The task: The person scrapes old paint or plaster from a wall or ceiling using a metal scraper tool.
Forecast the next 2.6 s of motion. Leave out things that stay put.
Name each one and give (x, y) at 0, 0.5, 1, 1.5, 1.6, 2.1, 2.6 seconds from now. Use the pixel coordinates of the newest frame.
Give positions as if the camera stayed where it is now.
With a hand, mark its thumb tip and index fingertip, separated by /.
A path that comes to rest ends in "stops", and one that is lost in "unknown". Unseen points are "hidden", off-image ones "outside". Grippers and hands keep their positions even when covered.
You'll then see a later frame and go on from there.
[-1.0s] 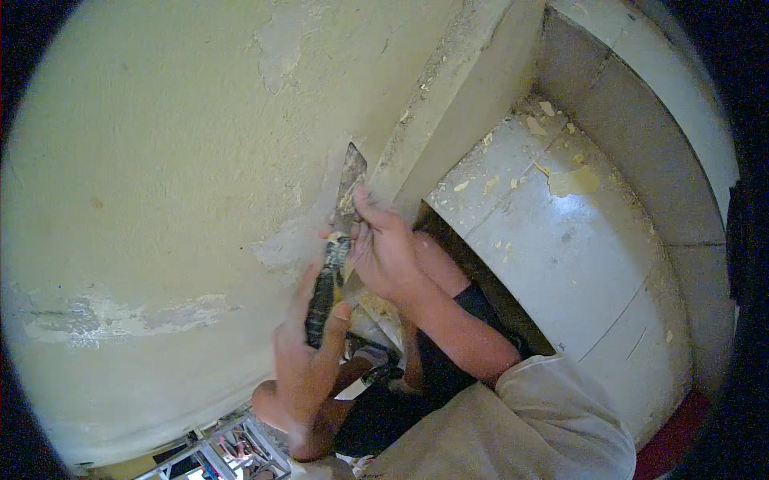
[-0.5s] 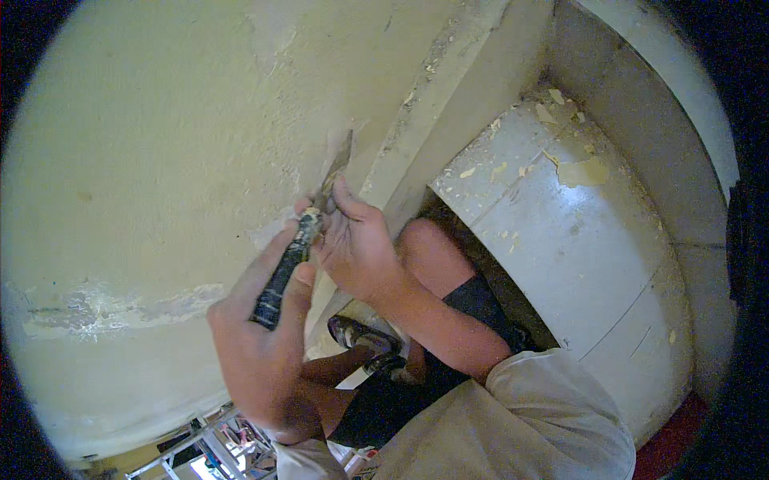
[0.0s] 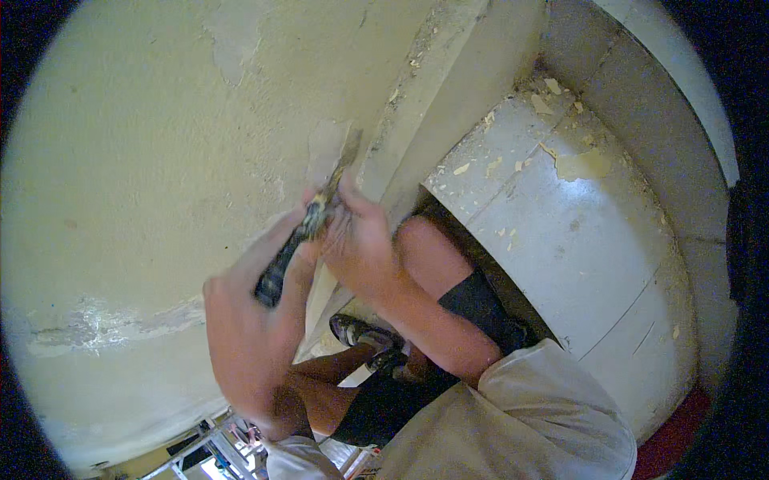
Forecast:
metal scraper with black handle: (318, 206) (307, 216) (321, 218) (343, 216) (340, 199) (346, 202) (378, 176)
left hand: (299, 257)/(290, 230) (293, 266)/(282, 242) (322, 266)/(309, 249) (353, 258)/(345, 251) (351, 248)/(342, 240) (360, 251)/(358, 246) (385, 224)/(381, 215)
right hand: (343, 176)/(315, 183) (337, 182)/(312, 186) (356, 170)/(332, 176) (350, 160)/(340, 173) (351, 144)/(340, 160) (347, 153)/(340, 170) (382, 134)/(374, 137)

